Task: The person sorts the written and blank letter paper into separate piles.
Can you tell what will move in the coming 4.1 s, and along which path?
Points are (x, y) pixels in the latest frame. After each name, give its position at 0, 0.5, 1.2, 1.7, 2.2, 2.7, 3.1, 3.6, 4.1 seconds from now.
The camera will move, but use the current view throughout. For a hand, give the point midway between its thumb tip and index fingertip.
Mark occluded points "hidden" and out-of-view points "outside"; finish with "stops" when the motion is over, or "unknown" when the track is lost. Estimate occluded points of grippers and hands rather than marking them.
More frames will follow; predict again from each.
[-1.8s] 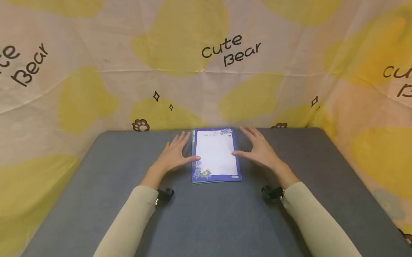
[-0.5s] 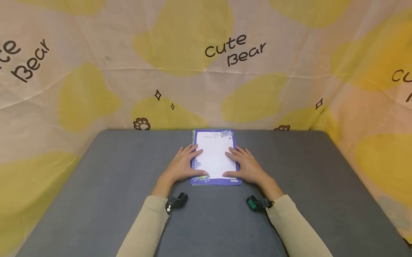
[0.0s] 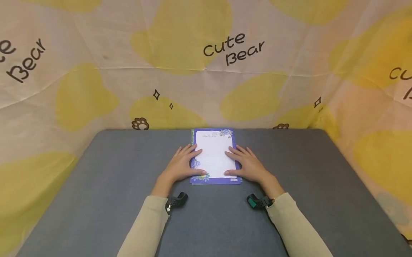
purple-bordered floral letter paper: (215, 155) (215, 154) (215, 154) (220, 153) (223, 151) (222, 151) (225, 148) (233, 144) (246, 137)
left hand: (201, 161) (202, 161) (202, 159) (206, 156) (197, 143) (201, 148) (203, 146) (211, 142) (223, 137)
right hand: (223, 163) (225, 163) (234, 147) (238, 143) (238, 145) (238, 146) (241, 145) (251, 142) (266, 135)

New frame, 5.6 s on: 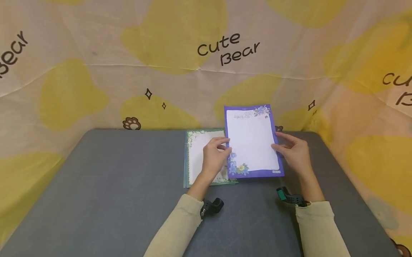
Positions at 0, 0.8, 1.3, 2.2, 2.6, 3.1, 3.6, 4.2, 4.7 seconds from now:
purple-bordered floral letter paper: (252, 140) (256, 149) (256, 153) (253, 156) stops
left hand: (229, 144) (233, 151) (234, 154) (231, 158) (231, 159) (232, 159) (231, 159) (232, 159) (226, 159)
right hand: (272, 138) (273, 145) (272, 149) (270, 156) (270, 157) (269, 157) (269, 158) (272, 153) (275, 152)

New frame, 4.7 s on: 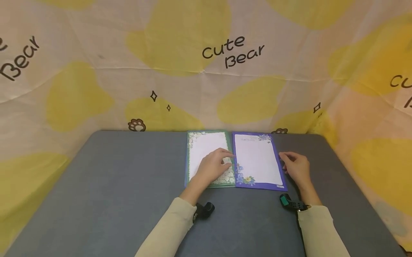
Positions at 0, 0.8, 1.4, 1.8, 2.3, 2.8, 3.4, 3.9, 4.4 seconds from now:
left hand: (230, 161) (197, 156) stops
right hand: (280, 154) (280, 154) (268, 144) (243, 143) (227, 149) (221, 158) stops

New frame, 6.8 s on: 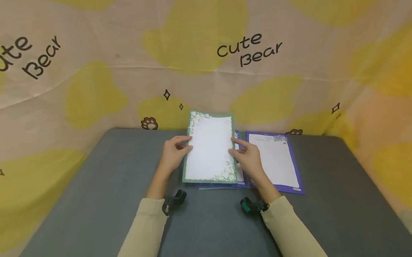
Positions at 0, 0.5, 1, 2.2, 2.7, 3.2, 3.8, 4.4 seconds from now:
green-bordered floral letter paper: (210, 146) (191, 143) (176, 143) (168, 151) (169, 155) stops
left hand: (189, 143) (169, 139) (152, 138) (146, 146) (147, 148) (150, 152) (151, 153) (167, 155)
right hand: (227, 144) (210, 142) (194, 141) (186, 151) (186, 154) (186, 156) (178, 161) (180, 163)

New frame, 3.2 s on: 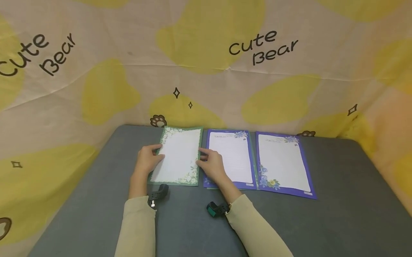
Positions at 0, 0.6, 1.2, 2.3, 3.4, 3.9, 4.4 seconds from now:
left hand: (159, 150) (161, 150) (175, 154) (209, 152) (215, 158) stops
right hand: (195, 155) (186, 159) (189, 161) (240, 155) (238, 160) (244, 152) (247, 149)

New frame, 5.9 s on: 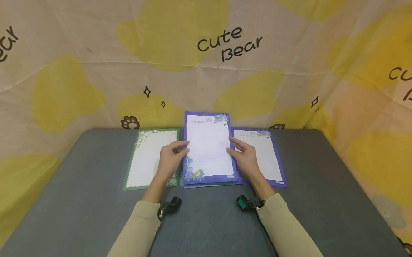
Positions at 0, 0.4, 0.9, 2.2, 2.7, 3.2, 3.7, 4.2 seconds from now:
purple-bordered floral letter paper: (209, 146) (214, 145) (221, 143) (252, 145) (255, 150) (256, 154) stops
left hand: (186, 146) (191, 145) (197, 141) (228, 143) (231, 148) (234, 154) stops
right hand: (226, 143) (230, 143) (239, 139) (271, 138) (270, 144) (271, 148) stops

